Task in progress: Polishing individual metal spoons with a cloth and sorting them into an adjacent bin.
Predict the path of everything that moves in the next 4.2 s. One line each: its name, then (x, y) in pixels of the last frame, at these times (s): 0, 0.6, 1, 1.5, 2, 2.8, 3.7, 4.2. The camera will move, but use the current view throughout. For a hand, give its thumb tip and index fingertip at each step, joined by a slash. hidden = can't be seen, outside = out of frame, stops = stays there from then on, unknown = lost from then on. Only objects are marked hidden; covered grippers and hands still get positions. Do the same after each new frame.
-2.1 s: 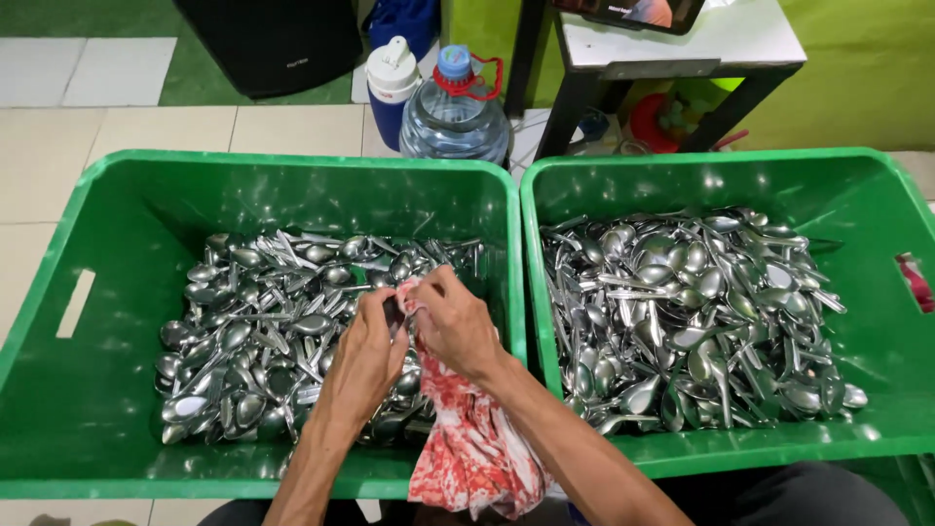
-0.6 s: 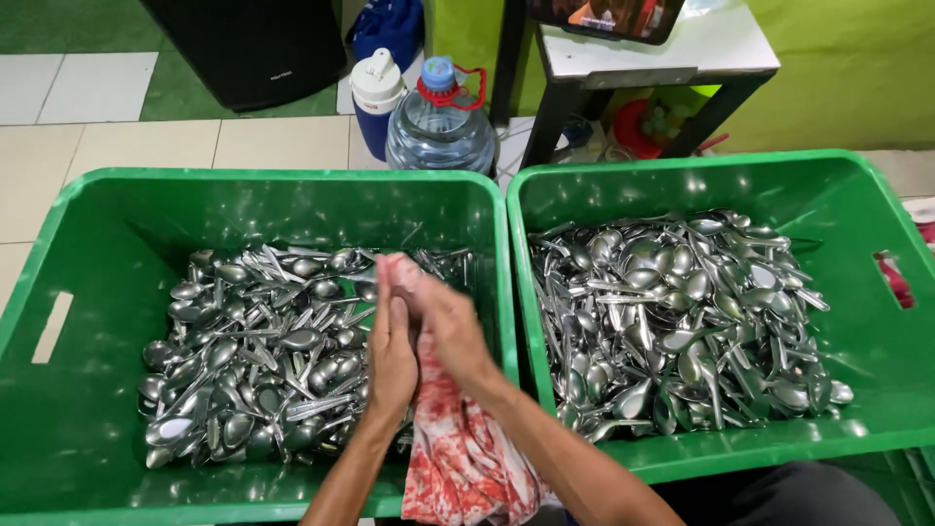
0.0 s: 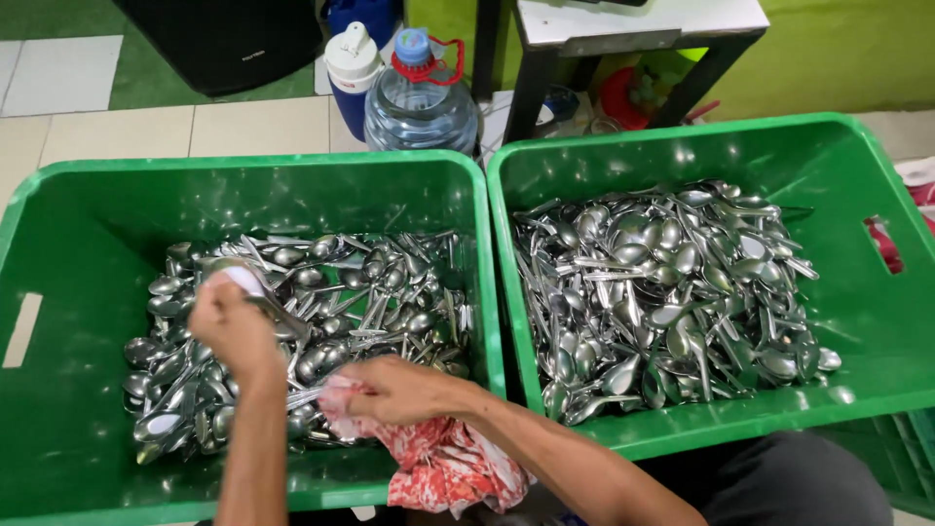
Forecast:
red and white cloth: (438, 453) (429, 390) (433, 385) (439, 366) (451, 364) (449, 376) (449, 384) (453, 387)
left hand: (220, 277)/(245, 290) (360, 289)/(372, 289) (379, 296)/(395, 316) (341, 277)/(332, 272) (329, 360)/(329, 357) (320, 322)/(305, 308) (298, 302)/(281, 294) (349, 326)/(373, 321)
right hand: (345, 414)/(338, 408) (397, 287)/(378, 271) (415, 258)/(408, 270) (440, 247)/(415, 250) (451, 230)/(445, 260) (427, 251)/(427, 256) (421, 261)/(414, 247) (431, 257)/(421, 253)

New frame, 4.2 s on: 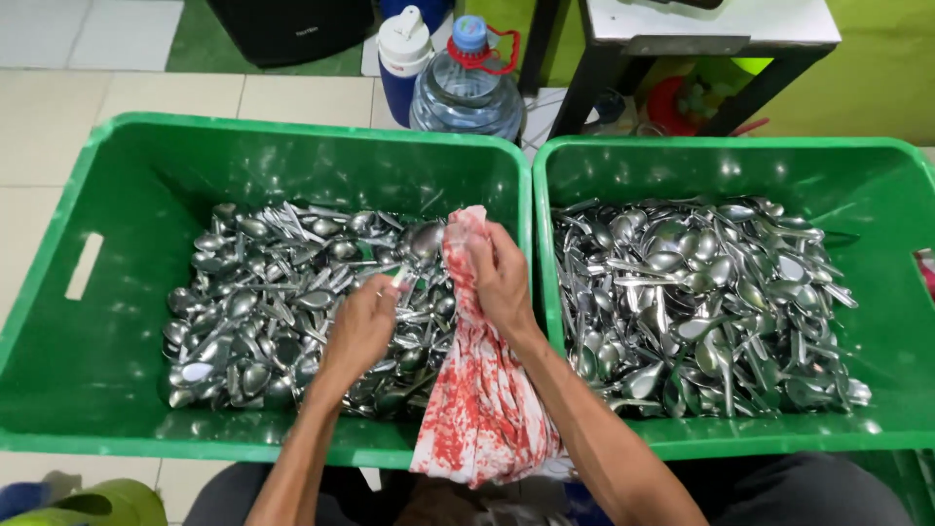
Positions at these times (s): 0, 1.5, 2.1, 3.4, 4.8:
red and white cloth: (479, 373) (484, 400) (483, 381) (472, 428) (480, 409)
metal spoon: (413, 256) (416, 280) (439, 269) (342, 295) (410, 334)
left hand: (384, 301)/(406, 300) (402, 312)/(413, 320) (426, 313)/(426, 321) (262, 245)/(296, 239) (413, 260)/(420, 235)
right hand: (472, 243)/(462, 238) (444, 255)/(437, 246) (450, 248)/(459, 220) (405, 334)/(381, 319) (406, 297)/(425, 310)

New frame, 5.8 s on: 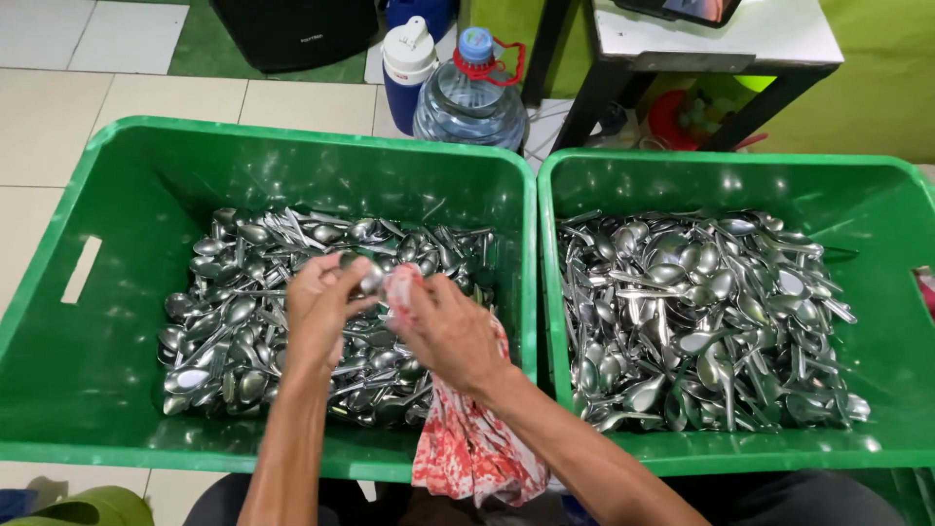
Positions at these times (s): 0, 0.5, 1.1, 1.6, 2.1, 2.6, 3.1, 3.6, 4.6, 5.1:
red and white cloth: (470, 431) (466, 442) (462, 450) (465, 461) (465, 439) (472, 430) (469, 409) (476, 398) (483, 420) (474, 429)
metal spoon: (374, 283) (281, 224) (509, 324) (677, 396) stops
metal spoon: hidden hidden hidden hidden hidden (418, 266) (390, 286) (380, 273) (368, 288) (375, 248)
left hand: (362, 261)/(351, 255) (217, 240)/(222, 235) (359, 259)/(350, 252) (403, 247)/(400, 238) (351, 232)/(349, 222) (366, 286)/(370, 295) (352, 302)/(355, 308) (360, 274)/(357, 288) (345, 258)/(347, 258) (402, 268)/(427, 269)
right hand: (394, 319)/(411, 298) (397, 365)/(428, 373) (404, 388)/(421, 377) (413, 380)/(422, 375) (412, 333)/(425, 338) (407, 290)/(400, 270) (437, 287)/(432, 261) (437, 274)/(419, 268) (409, 321)/(414, 331) (400, 297)/(403, 314)

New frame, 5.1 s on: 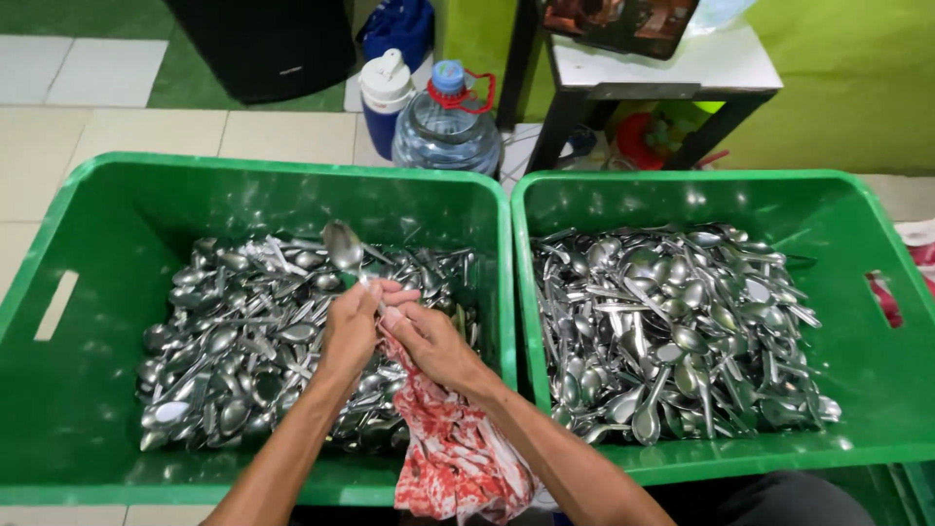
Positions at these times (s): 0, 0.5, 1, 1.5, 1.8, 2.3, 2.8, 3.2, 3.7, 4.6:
red and white cloth: (456, 443) (467, 429) (461, 421) (465, 427) (463, 416) (472, 412) (474, 416) (461, 430) (463, 439) (455, 428)
metal spoon: (355, 267) (402, 296) (411, 289) (410, 295) (413, 303) (454, 270) (460, 299) (411, 337) (393, 318) (362, 286)
left hand: (383, 286)/(408, 286) (386, 304)/(404, 331) (387, 317)/(408, 338) (399, 310)/(413, 320) (389, 331)/(391, 338) (432, 335)/(437, 296) (484, 395)/(434, 399) (400, 267)/(398, 260) (374, 259)/(400, 252) (366, 258)/(358, 256)
right hand: (380, 314)/(384, 331) (415, 292)/(411, 287) (440, 268)/(443, 274) (433, 281)/(419, 271) (443, 275)/(430, 262) (454, 264)/(456, 273) (473, 256)/(459, 266) (404, 298)/(402, 314) (381, 318)/(373, 304) (382, 322)/(380, 321)

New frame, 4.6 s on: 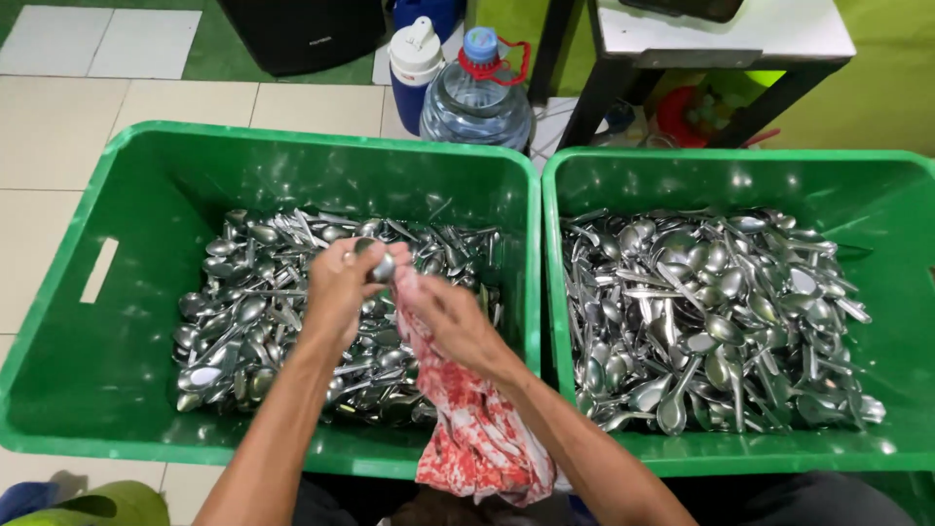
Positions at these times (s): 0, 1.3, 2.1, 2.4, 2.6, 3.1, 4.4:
red and white cloth: (475, 416) (484, 424) (472, 407) (467, 383) (467, 365) (470, 354) (472, 414)
metal spoon: (383, 269) (445, 278) hidden hidden hidden hidden hidden
left hand: (388, 241)/(380, 238) (439, 281)/(454, 263) (408, 265)/(416, 262) (433, 280)/(435, 269) (417, 269)/(424, 255) (387, 263)/(386, 241) (380, 269)/(389, 274)
right hand: (403, 306)/(400, 306) (435, 294)/(447, 309) (415, 312)/(419, 305) (440, 272)/(430, 263) (426, 273)/(430, 250) (454, 249)/(446, 242) (427, 278)/(414, 269)

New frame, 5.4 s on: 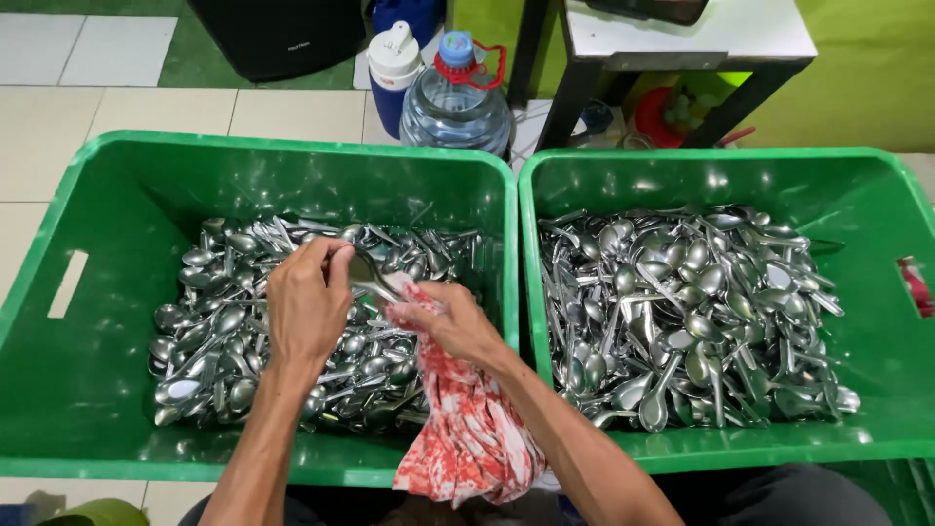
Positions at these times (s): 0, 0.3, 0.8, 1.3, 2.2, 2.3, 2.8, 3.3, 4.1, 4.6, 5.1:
metal spoon: (374, 281) (385, 254) (406, 291) (407, 278) (429, 283) (434, 299) (390, 286) (352, 276) (365, 274) (393, 276) (393, 266)
left hand: (347, 252)/(348, 256) (403, 272)/(414, 295) (403, 309)/(417, 318) (384, 290)/(404, 304) (451, 314)/(428, 305) (418, 269)/(403, 260) (375, 244)/(411, 236) (306, 236)/(325, 236) (335, 246)/(334, 262) (373, 250)/(398, 237) (374, 252)/(395, 236)
right hand: (392, 316)/(396, 320) (383, 304)/(397, 320) (417, 276)/(426, 280) (454, 254)/(445, 248) (439, 277)/(442, 287) (438, 276)/(443, 285) (390, 302)/(398, 305) (400, 309)/(412, 305) (408, 300)/(406, 272) (397, 306)/(406, 326) (415, 316)/(408, 335)

